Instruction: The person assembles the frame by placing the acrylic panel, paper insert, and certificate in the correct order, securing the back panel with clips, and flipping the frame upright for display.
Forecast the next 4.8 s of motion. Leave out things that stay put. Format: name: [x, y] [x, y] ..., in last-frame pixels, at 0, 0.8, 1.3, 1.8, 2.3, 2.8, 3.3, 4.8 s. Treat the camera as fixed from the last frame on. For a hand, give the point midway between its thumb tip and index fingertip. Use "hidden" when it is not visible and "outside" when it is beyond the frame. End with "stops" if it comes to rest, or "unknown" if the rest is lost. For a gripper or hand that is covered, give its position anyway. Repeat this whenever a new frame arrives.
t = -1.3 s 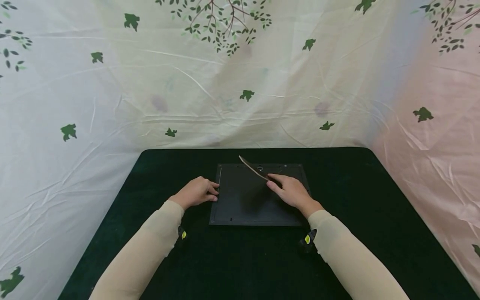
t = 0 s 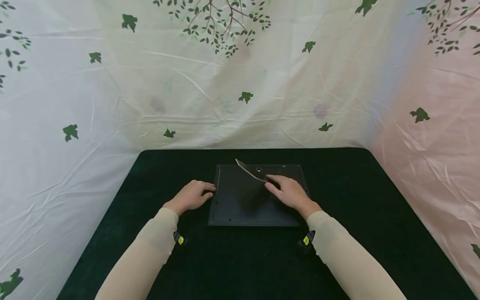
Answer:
left hand: [216, 192] [212, 185] [229, 188] [232, 192] unknown
right hand: [267, 180] [258, 187] [304, 181] [306, 180] [301, 172] [301, 171] [300, 171] [298, 167]

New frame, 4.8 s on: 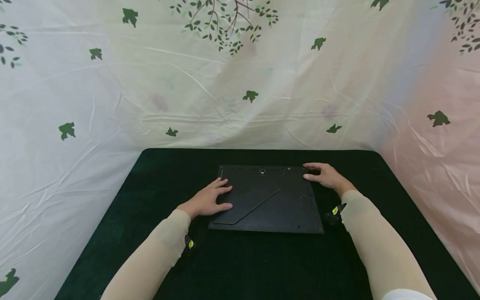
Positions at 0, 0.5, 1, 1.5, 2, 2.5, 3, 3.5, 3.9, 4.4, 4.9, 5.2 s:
right hand: [304, 170] [304, 171] [318, 191] [315, 209] [313, 208] [311, 207] [309, 201] [290, 174] [284, 170] stops

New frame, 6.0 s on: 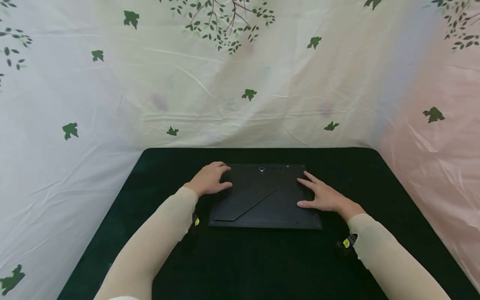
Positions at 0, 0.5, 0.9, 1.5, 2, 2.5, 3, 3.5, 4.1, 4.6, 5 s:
left hand: [232, 177] [241, 173] [242, 174] [243, 175] [242, 176] [222, 171] stops

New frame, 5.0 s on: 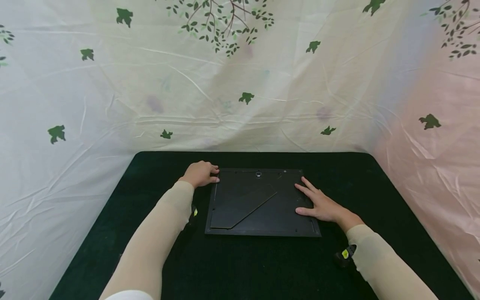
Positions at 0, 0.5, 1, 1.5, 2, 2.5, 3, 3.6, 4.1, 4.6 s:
black picture frame: [261, 201] [261, 201] [261, 201] [261, 201] [260, 200] [260, 199] [260, 192] [262, 183] [264, 179] [265, 179]
left hand: [220, 176] [214, 177] [219, 196] [224, 199] [225, 201] [224, 199] [224, 193] [223, 186] [224, 187] [227, 186]

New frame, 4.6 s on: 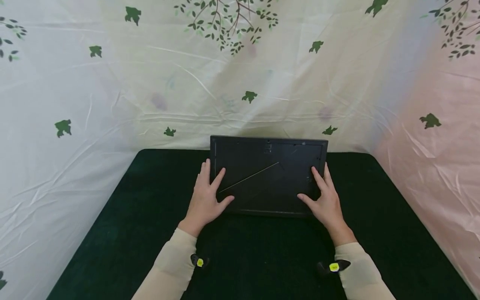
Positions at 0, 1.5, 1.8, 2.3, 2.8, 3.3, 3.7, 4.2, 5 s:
black picture frame: [268, 177] [268, 178] [268, 178] [268, 178] [268, 179] [268, 180] [268, 166] [269, 167] [264, 173]
left hand: [230, 183] [262, 181] [262, 182] [263, 183] [264, 186] [263, 188] [261, 177] [260, 177] [254, 189]
right hand: [306, 182] [307, 182] [309, 172] [293, 155] [293, 158] [294, 158] [294, 149] [288, 152] [290, 173]

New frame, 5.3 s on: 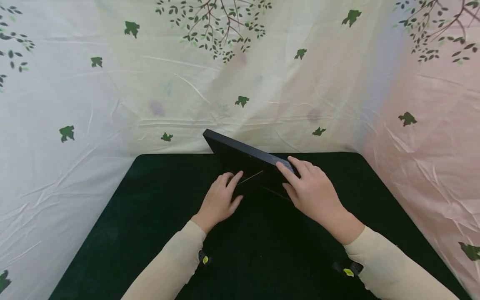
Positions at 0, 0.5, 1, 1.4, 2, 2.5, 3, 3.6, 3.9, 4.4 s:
left hand: [243, 183] [238, 150] [250, 147] unknown
right hand: [282, 174] [302, 177] [297, 186] [286, 193] [263, 195] [249, 193] [241, 194] [238, 198] [240, 198] [274, 160]

